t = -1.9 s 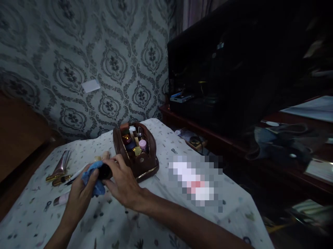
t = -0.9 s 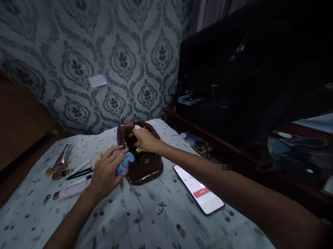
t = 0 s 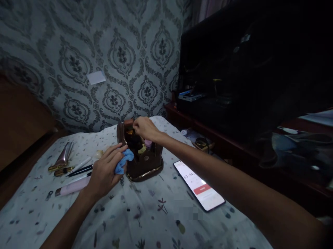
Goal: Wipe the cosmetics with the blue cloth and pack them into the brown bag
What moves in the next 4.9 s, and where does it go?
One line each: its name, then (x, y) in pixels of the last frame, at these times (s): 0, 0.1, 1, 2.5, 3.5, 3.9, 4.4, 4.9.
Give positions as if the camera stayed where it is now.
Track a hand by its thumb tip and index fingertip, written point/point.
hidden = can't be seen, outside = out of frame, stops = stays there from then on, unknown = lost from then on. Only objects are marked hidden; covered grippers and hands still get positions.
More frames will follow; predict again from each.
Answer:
blue cloth: (124, 161) (123, 163) hidden (90, 193) (83, 186) (84, 184) (86, 187) (87, 189)
shiny gold cosmetic tube: (56, 167) (56, 167) hidden (78, 186) (65, 214) (69, 201) (69, 201) (82, 185)
right hand: (134, 128)/(133, 131) (128, 124)/(130, 129) (93, 183)/(99, 192) (98, 177)/(102, 179) (81, 200)/(89, 198) (91, 187)/(91, 188) (88, 195)/(92, 188) (94, 184)/(103, 179)

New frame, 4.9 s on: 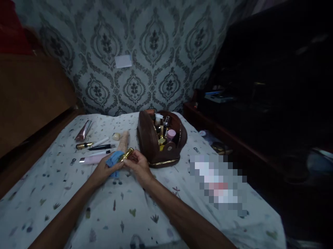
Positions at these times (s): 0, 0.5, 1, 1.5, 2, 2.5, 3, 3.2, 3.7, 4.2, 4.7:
blue cloth: (114, 162) (113, 160) (109, 160) (111, 160) (110, 160) (115, 158) (143, 152) (152, 140) (151, 143) stops
shiny gold cosmetic tube: (126, 156) (124, 159) (113, 160) (124, 156) (122, 156) (130, 153) (154, 150) (169, 133) (166, 125) stops
left hand: (124, 162)/(123, 158) (121, 158)/(120, 158) (112, 148)/(111, 158) (118, 154)/(118, 158) (116, 153)/(117, 156) (122, 155)/(123, 154) (151, 153)/(144, 155) (153, 143)/(154, 143) (144, 146)/(155, 137) (144, 146)/(153, 137) (144, 148)/(152, 137)
right hand: (123, 159)/(128, 157) (127, 155)/(127, 152) (118, 163)/(115, 163) (130, 151)/(132, 157) (129, 153)/(130, 158) (131, 153)/(132, 153) (156, 143)/(160, 149) (173, 123)/(174, 129) (167, 119)/(167, 119) (168, 122)/(164, 120) (171, 112)/(168, 115)

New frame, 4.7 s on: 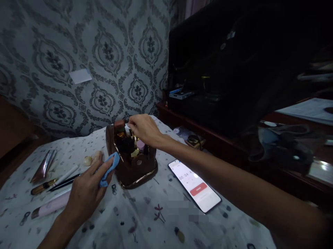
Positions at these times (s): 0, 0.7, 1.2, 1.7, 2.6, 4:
blue cloth: (110, 167) (64, 176) (45, 186) (51, 192) (70, 209) (83, 206)
gold-capped foundation bottle: (43, 187) (43, 187) hidden hidden (90, 208) (90, 189)
left hand: (106, 174)/(113, 158) (58, 185)/(65, 172) (41, 191)/(48, 182) unknown
right hand: (129, 124)/(130, 127) (88, 216)/(97, 221) (81, 220)/(84, 224) (75, 214)/(79, 202) (79, 220)/(90, 216) (86, 196)/(99, 194)

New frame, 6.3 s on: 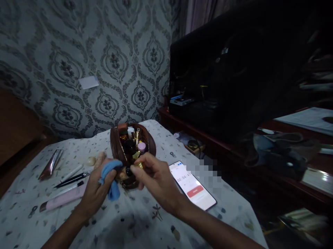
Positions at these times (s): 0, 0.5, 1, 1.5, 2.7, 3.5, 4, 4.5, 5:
blue cloth: hidden (113, 169) (114, 166) (114, 166) (114, 167) (114, 168) (104, 168) (92, 160) (85, 181)
gold-capped foundation bottle: (131, 171) (146, 133) (141, 131) (123, 135) hidden hidden hidden hidden hidden
small cream jar with yellow lid: (92, 161) (92, 161) (92, 161) (92, 161) (92, 161) (92, 161) (92, 161) (94, 164) (99, 168)
right hand: (132, 166)/(136, 169) (147, 134)/(143, 132) (141, 131)/(137, 129) (123, 134)/(121, 133) (118, 141)/(116, 143) (129, 149)/(133, 154) (144, 173)/(139, 176) (134, 181)/(131, 185) (104, 187)/(102, 178)

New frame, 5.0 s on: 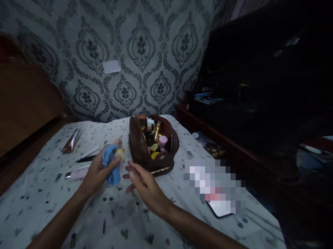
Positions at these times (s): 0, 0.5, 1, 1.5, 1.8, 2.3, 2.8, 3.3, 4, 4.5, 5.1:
blue cloth: (111, 163) (121, 180) (115, 185) (116, 188) (115, 189) (116, 183) (118, 184) (119, 183) (144, 173) (152, 173) (151, 173)
small cream jar with yellow lid: (120, 154) (126, 179) (124, 180) (127, 181) (127, 182) (124, 183) (126, 186) (126, 178) (159, 145) (160, 136) (155, 138)
left hand: (119, 155)/(118, 148) (122, 177)/(129, 167) (116, 169)/(122, 161) (124, 181)/(126, 178) (125, 180)/(120, 182) (123, 183)/(128, 173) (126, 190)/(130, 178) (123, 181)/(127, 170) (146, 174)/(149, 173) (138, 182)/(162, 169) (139, 182)/(161, 170)
right hand: (129, 172)/(125, 164) (119, 187)/(123, 174) (120, 191)/(122, 176) (120, 191)/(131, 179) (122, 189)/(128, 180) (126, 184)/(123, 178) (127, 184)/(124, 183) (125, 189)/(130, 173) (158, 153)/(164, 143) (161, 140)/(159, 128) (155, 140)/(154, 138)

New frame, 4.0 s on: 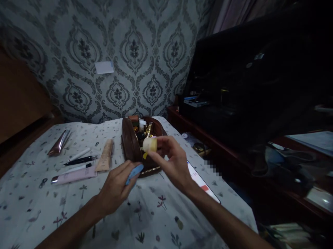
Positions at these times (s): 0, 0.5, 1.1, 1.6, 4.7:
blue cloth: (135, 172) (143, 172) (143, 172) (140, 171) hidden
small cream jar with yellow lid: (150, 145) (151, 136) (147, 138) (146, 140) hidden
left hand: (137, 173)/(141, 172) (130, 181)/(153, 168) (131, 181)/(152, 169) (123, 180)/(149, 168) (65, 185)/(78, 177)
right hand: (148, 152)/(154, 142) (151, 140)/(150, 129) (146, 140)/(145, 139) (146, 140)/(144, 140) unknown

